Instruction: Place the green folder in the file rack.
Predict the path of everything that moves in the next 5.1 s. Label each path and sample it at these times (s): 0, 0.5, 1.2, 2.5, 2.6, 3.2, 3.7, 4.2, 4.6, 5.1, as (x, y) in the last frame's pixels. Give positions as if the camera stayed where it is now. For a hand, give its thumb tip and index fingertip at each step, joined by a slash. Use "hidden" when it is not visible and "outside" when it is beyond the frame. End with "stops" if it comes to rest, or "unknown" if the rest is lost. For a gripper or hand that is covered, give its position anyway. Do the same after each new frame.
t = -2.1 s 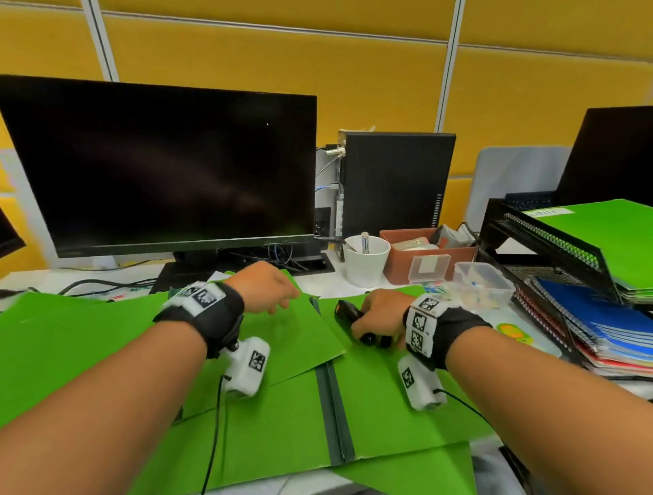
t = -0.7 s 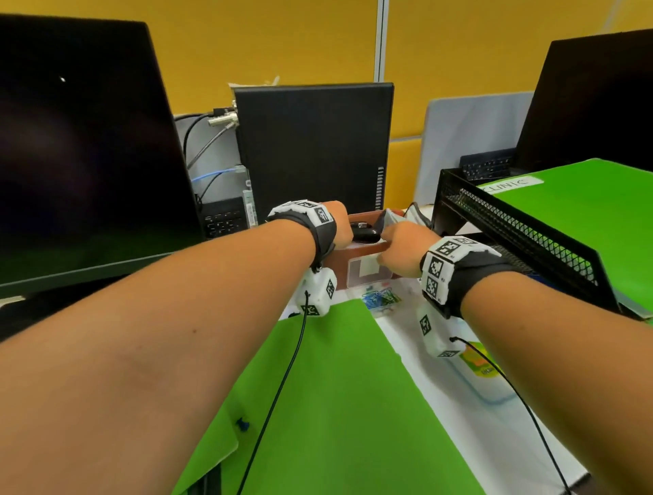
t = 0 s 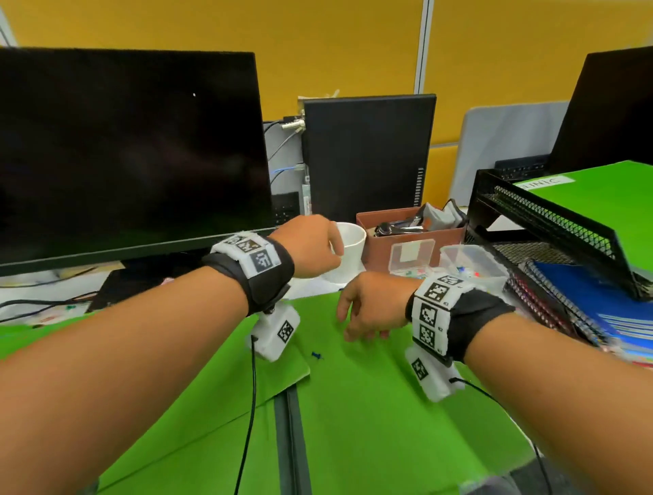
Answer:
green folder with dark spine: (194, 398) (194, 398) (194, 398) (194, 398) (145, 385) (141, 381) (116, 358) (120, 254) (101, 275) (140, 257)
left hand: (336, 255)/(342, 255) (296, 323)/(299, 322) (367, 272)/(351, 273) (147, 298)/(132, 303) (121, 314)/(106, 318) (98, 336)/(91, 345) (52, 267)/(55, 271) outside (13, 238)/outside (43, 252)/(22, 213)
right hand: (346, 337)/(344, 323) (310, 353)/(312, 353) (467, 236)/(469, 244) (272, 325)/(289, 314) (270, 322)/(285, 309) (271, 325)/(275, 289) (259, 309)/(270, 306) (292, 257)/(288, 243) (279, 283)/(275, 257) (281, 284)/(293, 240)

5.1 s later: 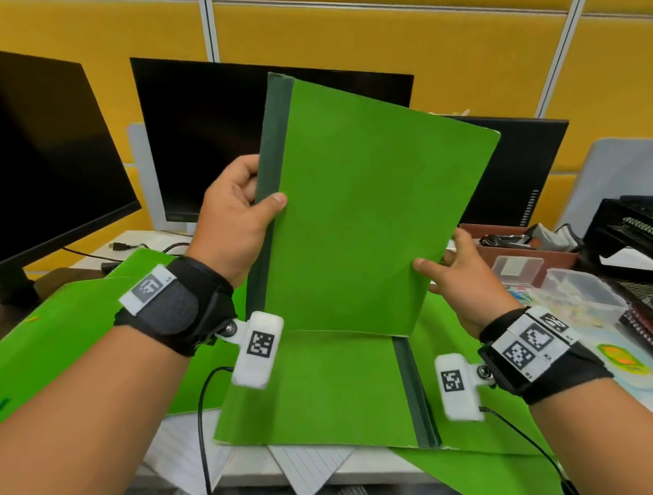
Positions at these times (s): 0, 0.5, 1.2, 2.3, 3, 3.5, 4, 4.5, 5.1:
green folder with dark spine: (362, 209) (368, 223) (390, 195) outside outside outside stops
green folder with dark spine: (408, 380) (408, 380) (408, 380) (408, 380) (408, 380) (408, 380) (408, 380) (408, 380) (421, 353)
left hand: (279, 200)/(279, 172) (294, 262)/(301, 247) (311, 257)/(315, 236) outside outside (510, 274)/(514, 285) (321, 283)/(320, 289) (300, 273)/(300, 272) (290, 251)/(300, 243)
right hand: (413, 260)/(426, 228) (425, 270)/(416, 244) (452, 278)/(440, 255) outside outside outside (496, 282)/(495, 291) (399, 312)/(395, 312) (399, 314)/(396, 316)

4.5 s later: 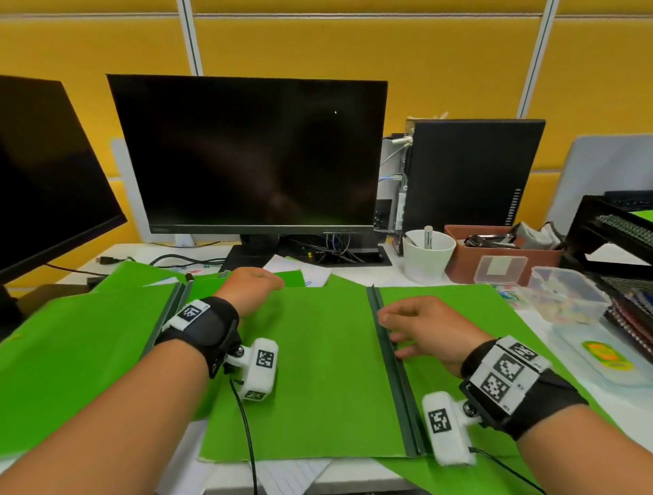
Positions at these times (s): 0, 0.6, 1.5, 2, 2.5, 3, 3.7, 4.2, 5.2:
green folder with dark spine: (391, 365) (391, 359) (381, 356) (372, 329) (405, 326) (459, 357) (429, 352) (418, 286) outside
left hand: (283, 280)/(284, 280) (271, 259)/(280, 251) (230, 263)/(252, 248) (300, 257)/(320, 240) (380, 285)/(375, 277) (383, 293)/(384, 292) (367, 278)/(374, 275) (374, 217)/(384, 210) (607, 231)/(612, 232)
right hand: (380, 316)/(377, 316) (382, 318)/(378, 320) (379, 314)/(375, 315) (366, 304)/(362, 305) (433, 224)/(401, 251) (521, 270)/(511, 278) (507, 310)/(496, 308) (489, 304)/(487, 288) outside

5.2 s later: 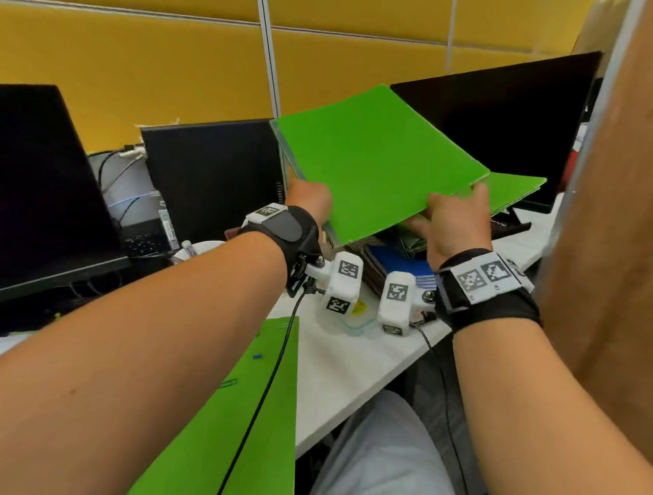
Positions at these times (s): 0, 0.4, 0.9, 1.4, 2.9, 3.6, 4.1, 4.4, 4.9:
green folder with dark spine: (377, 163) (463, 186) (455, 190) (413, 193) stops
green folder marked Security: outside outside outside outside outside (8, 468) (38, 473) stops
left hand: (315, 210)/(322, 209) (437, 208)/(396, 190) (433, 222)/(411, 222) (246, 245)/(251, 249) outside outside outside outside outside
right hand: (426, 201)/(459, 182) (479, 206)/(496, 190) (450, 206)/(443, 231) (327, 219)/(335, 245) (13, 405)/(50, 380) (85, 366)/(100, 329) outside outside outside

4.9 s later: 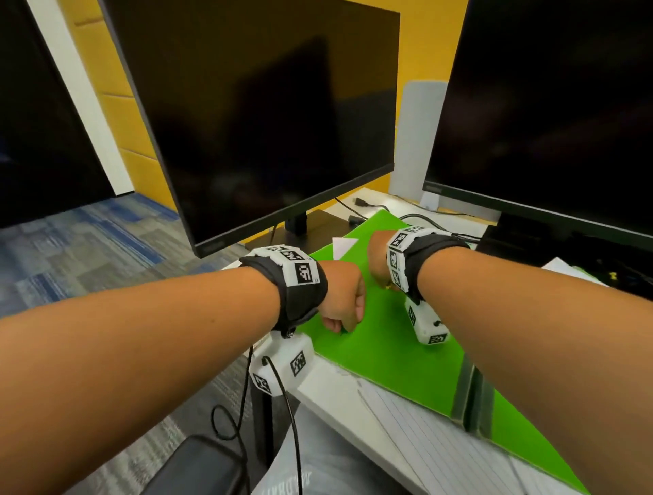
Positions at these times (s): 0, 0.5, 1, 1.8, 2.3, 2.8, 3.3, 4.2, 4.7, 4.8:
green folder marked Security: (459, 362) (459, 362) (459, 362) (459, 362) (459, 362) (459, 362) (459, 362) (444, 345) (440, 335) (447, 334)
yellow pushpin: (385, 292) (399, 306) hidden hidden hidden hidden hidden hidden hidden hidden
left hand: (352, 323)/(356, 321) (348, 285)/(352, 287) (365, 296)/(374, 300) outside outside outside outside (501, 307)/(477, 308) (475, 288)/(455, 293) (477, 265)/(445, 274)
right hand: (377, 269)/(385, 268) (382, 297)/(400, 288) (390, 304)/(398, 303) outside unknown

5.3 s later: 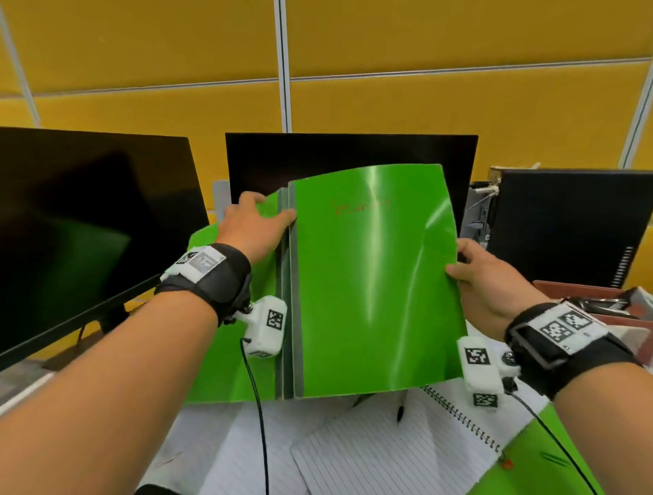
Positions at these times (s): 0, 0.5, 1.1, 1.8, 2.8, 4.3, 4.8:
green folder marked Security: (332, 286) (403, 280) (432, 267) (491, 236) outside hidden hidden
left hand: (294, 209)/(265, 203) (349, 230)/(335, 186) (351, 264)/(365, 254) (441, 295)/(462, 284) outside (336, 281)/(337, 291) (307, 338)/(303, 342)
right hand: (446, 269)/(434, 254) (489, 300)/(478, 277) (501, 314)/(511, 292) (637, 343)/(630, 322) unknown

